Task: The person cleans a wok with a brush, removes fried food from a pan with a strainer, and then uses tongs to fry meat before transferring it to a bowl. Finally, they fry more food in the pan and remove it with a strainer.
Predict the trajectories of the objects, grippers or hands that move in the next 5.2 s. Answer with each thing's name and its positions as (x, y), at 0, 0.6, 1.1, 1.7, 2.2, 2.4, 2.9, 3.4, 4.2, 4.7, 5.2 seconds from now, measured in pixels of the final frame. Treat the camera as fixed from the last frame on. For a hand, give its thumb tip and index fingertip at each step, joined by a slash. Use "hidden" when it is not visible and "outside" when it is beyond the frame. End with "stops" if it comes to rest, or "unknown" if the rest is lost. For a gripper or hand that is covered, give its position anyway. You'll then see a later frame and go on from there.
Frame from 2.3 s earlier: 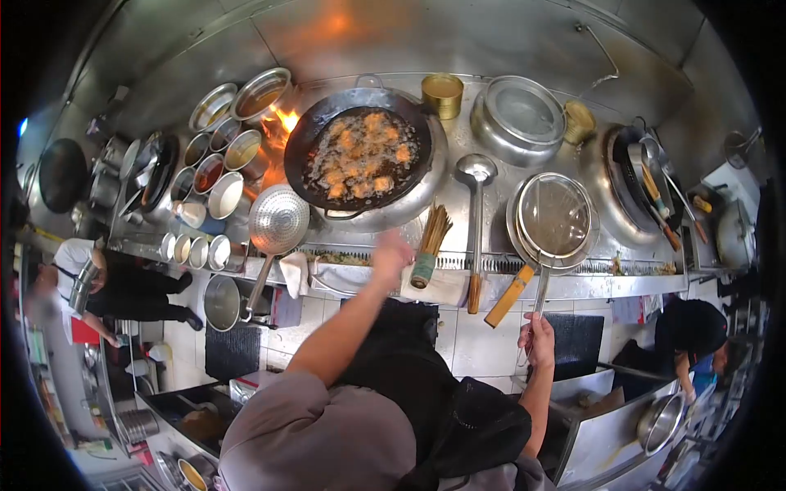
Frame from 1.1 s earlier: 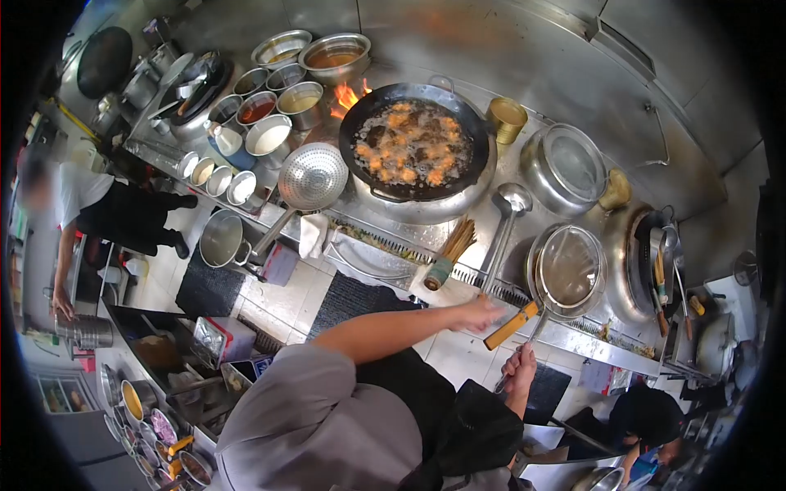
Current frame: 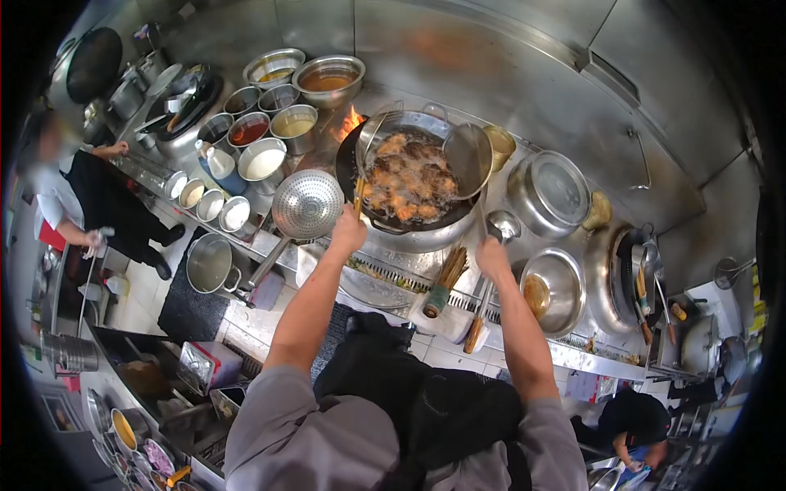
fine mesh strainer with metal handle: (467, 163) (413, 150) (401, 151) (452, 149) (446, 166) (426, 157) (404, 155) (492, 139) (494, 136) (505, 146) (513, 149)
wire spider skimmer with wooden handle: (393, 147) (351, 135) (347, 135) (351, 136) (388, 143) (375, 144) (350, 137) (398, 167) (401, 184) (406, 178) (412, 189)
golden fried food pieces: (405, 179) (394, 176) (383, 187) (396, 178) (407, 189) (400, 186) (400, 196) (409, 196) (404, 196) (407, 194) (414, 196)
left hand: (356, 218)/(350, 207) (325, 214)/(320, 207) (321, 215)/(318, 210) (326, 214)/(320, 205) (358, 234)/(353, 229) (347, 237)/(341, 228) (334, 229)/(325, 220) (346, 234)/(351, 202) (337, 236)/(351, 212) (350, 241)/(356, 214) (347, 238)/(362, 215)
right hand: (481, 239)/(482, 245) (443, 237)/(451, 241) (434, 257)/(443, 261) (465, 263)/(471, 266) (442, 239)/(443, 244) (444, 240)/(445, 247) (454, 258)/(459, 260) (489, 250)/(487, 262) (488, 248)/(487, 258) (496, 256)/(495, 266) (502, 257)/(501, 268)

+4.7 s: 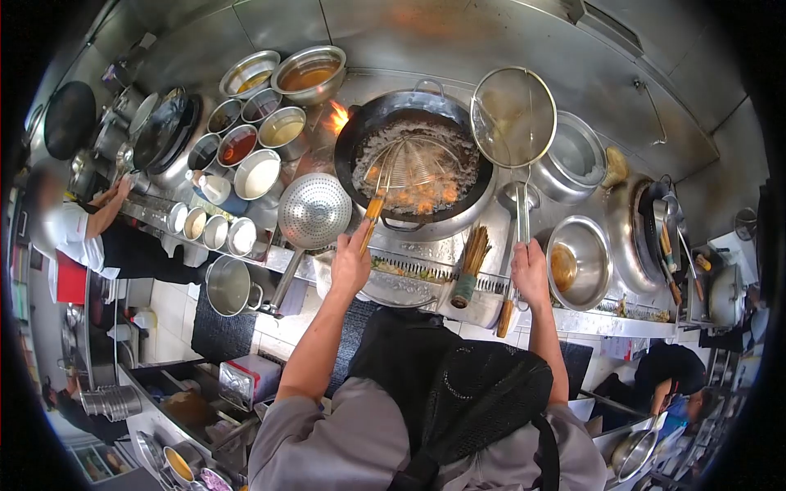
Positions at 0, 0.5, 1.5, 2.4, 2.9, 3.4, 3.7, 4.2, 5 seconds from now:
fine mesh strainer with metal handle: (513, 119) (519, 121) (587, 252) hidden hidden hidden hidden hidden (596, 243)
wire spider skimmer with wooden handle: (411, 169) (419, 179) (397, 182) (368, 198) stops
small steel meat bowl: hidden hidden hidden outside outside outside outside (204, 420) (209, 417)
raw red meat slices: hidden hidden hidden outside outside outside outside (228, 423) (199, 427)
left hand: (364, 248)/(365, 220) (361, 244)/(372, 219) (339, 249)/(324, 217) outside outside outside outside (249, 446)/(245, 446) (233, 417)/(229, 411)
right hand: (519, 240)/(519, 251) (526, 241)/(526, 253) (550, 313)/(541, 320) (353, 365)/(349, 364) (347, 400)/(346, 397) (300, 430)/(300, 421) (290, 344)/(286, 331) (257, 304)/(258, 297) (253, 378)/(245, 354)

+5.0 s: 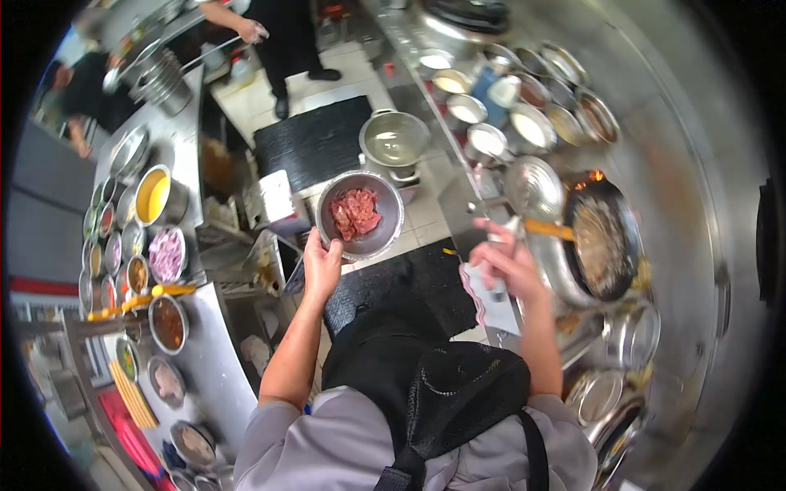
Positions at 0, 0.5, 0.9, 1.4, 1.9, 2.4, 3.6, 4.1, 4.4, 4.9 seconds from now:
small steel meat bowl: (360, 215) (555, 258) (626, 250) (627, 220) (634, 218) (631, 214) (634, 218) (619, 193) (624, 194) (620, 202)
metal tongs: (497, 239) (551, 267) (655, 273) (637, 251) (635, 234) (649, 258) (643, 232) (638, 222) (643, 227) (649, 241)
raw red meat slices: (355, 212) (560, 255) (632, 256) (631, 225) (640, 217) (631, 218) (640, 228) (619, 205) (623, 206) (617, 217)
left hand: (338, 236)/(337, 226) (513, 257)/(517, 243) (606, 248)/(606, 238) (609, 220)/(605, 212) (618, 218)/(614, 210) (617, 216)/(614, 209) (620, 218)/(615, 213) (603, 198)/(599, 190) (608, 198)/(605, 191) (606, 203)/(599, 187)
right hand: (486, 248)/(481, 221) (555, 288)/(562, 288) (656, 287)/(657, 293) (638, 259)/(642, 263) (643, 243)/(646, 249) (653, 269)/(655, 275) (647, 249)/(647, 252) (640, 233)/(642, 236) (644, 237)/(652, 234) (646, 249)/(646, 254)

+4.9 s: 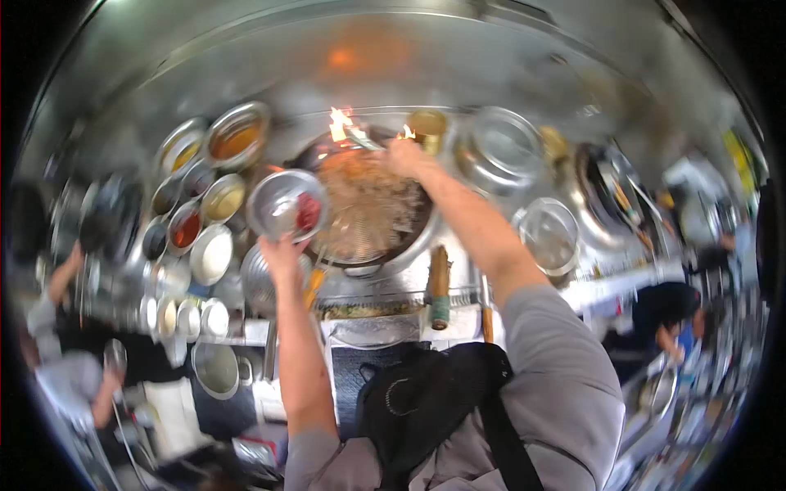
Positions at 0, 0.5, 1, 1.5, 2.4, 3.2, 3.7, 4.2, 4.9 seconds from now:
small steel meat bowl: (287, 207) (333, 185) (331, 171) (284, 212) (290, 172) (272, 181) (201, 319) (204, 378) (235, 459)
metal tongs: (367, 141) (613, 222) (620, 255) (445, 147) (324, 175) (354, 136) (522, 162) (581, 281) (606, 282)
raw red meat slices: (307, 212) (339, 195) (321, 204) (302, 215) (304, 180) (338, 187) hidden hidden hidden
left hand: (286, 227)/(270, 223) (316, 215)/(312, 208) (325, 207)/(323, 203) (280, 247)/(269, 237) (284, 193)/(274, 190) (271, 196)/(260, 196) (219, 357)/(216, 351) (228, 404)/(228, 396) (264, 472)/(262, 466)
right hand: (374, 153)/(386, 147) (610, 239)/(616, 234) (624, 260)/(613, 263) (462, 159)/(466, 136) (349, 181)/(350, 172) (372, 153)/(382, 136) (525, 189)/(541, 164) (577, 291)/(590, 278) (612, 288)/(602, 281)

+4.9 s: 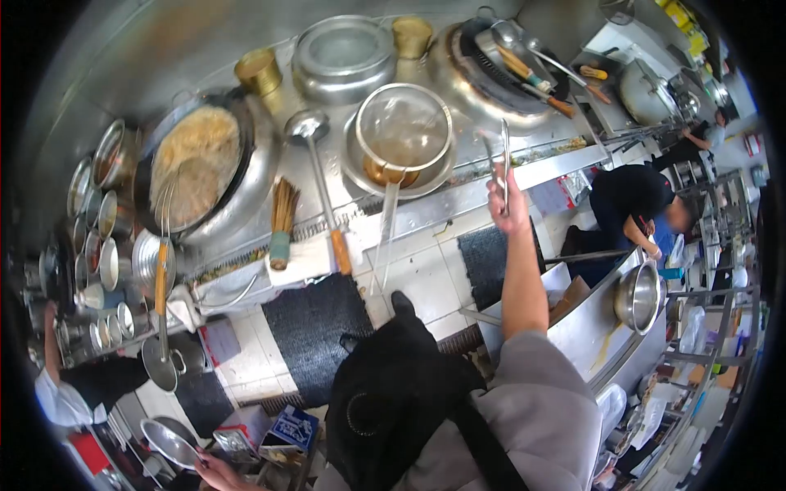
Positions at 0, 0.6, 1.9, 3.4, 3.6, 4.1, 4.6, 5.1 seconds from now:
small steel meat bowl: (173, 443) (206, 446) outside outside outside outside outside hidden
metal tongs: (500, 162) (516, 168) (511, 139) (307, 258) (291, 270) (246, 307) (196, 319) (295, 230)
left hand: (196, 452)/(194, 446) (233, 454)/(229, 445) (280, 489)/(272, 481) (237, 434)/(241, 434) (210, 412)/(210, 410) (315, 446)/(313, 446) (209, 373)/(207, 372) (224, 374)/(222, 370)
right hand: (512, 168)/(495, 163) (505, 193)/(519, 170) (521, 152)/(507, 160) (313, 250)/(310, 241) (259, 250)/(263, 241) (220, 290)/(225, 286) (213, 326)/(209, 301) (300, 258)/(313, 237)

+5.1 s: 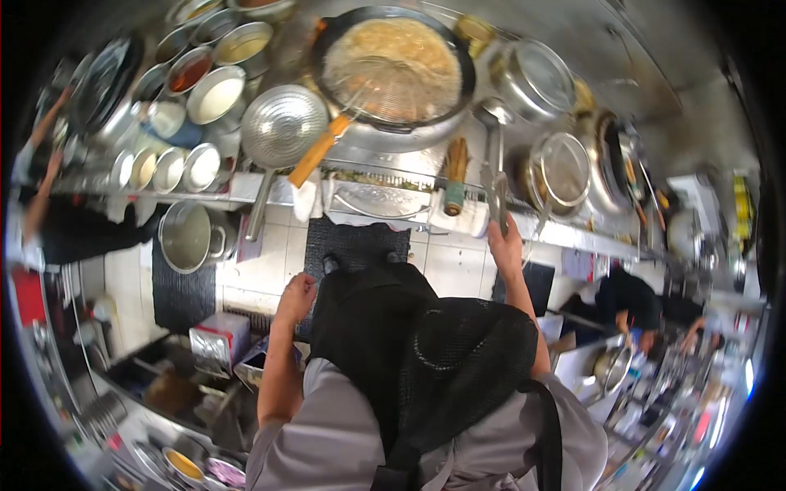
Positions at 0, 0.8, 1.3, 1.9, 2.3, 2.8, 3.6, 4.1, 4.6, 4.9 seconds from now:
fine mesh strainer with metal handle: (564, 171) (601, 162) (599, 100) outside outside outside (635, 76) (506, 41) outside outside
perforated steel skimmer: (285, 126) (285, 126) (285, 125) (249, 101) (278, 10) outside outside (340, 22) (323, 29) (326, 23)
metal tongs: (497, 196) (480, 205) stops
left hand: (315, 283)/(311, 278) (321, 226)/(316, 217) (252, 213)/(253, 218) (235, 220)/(218, 203) (263, 102)/(264, 100) (314, 42)/(302, 8) (425, 60)/(425, 20) (322, 93)/(300, 62) (308, 101)/(287, 74) (312, 90)/(290, 62)
right hand: (491, 219)/(500, 209) (537, 225)/(558, 222) (548, 223)/(542, 218) (499, 129)/(499, 128) (471, 111)/(473, 110) (485, 147)/(482, 146) (558, 191)/(551, 187) (482, 117)/(478, 119) (459, 98)/(462, 101) (468, 112)/(466, 108)

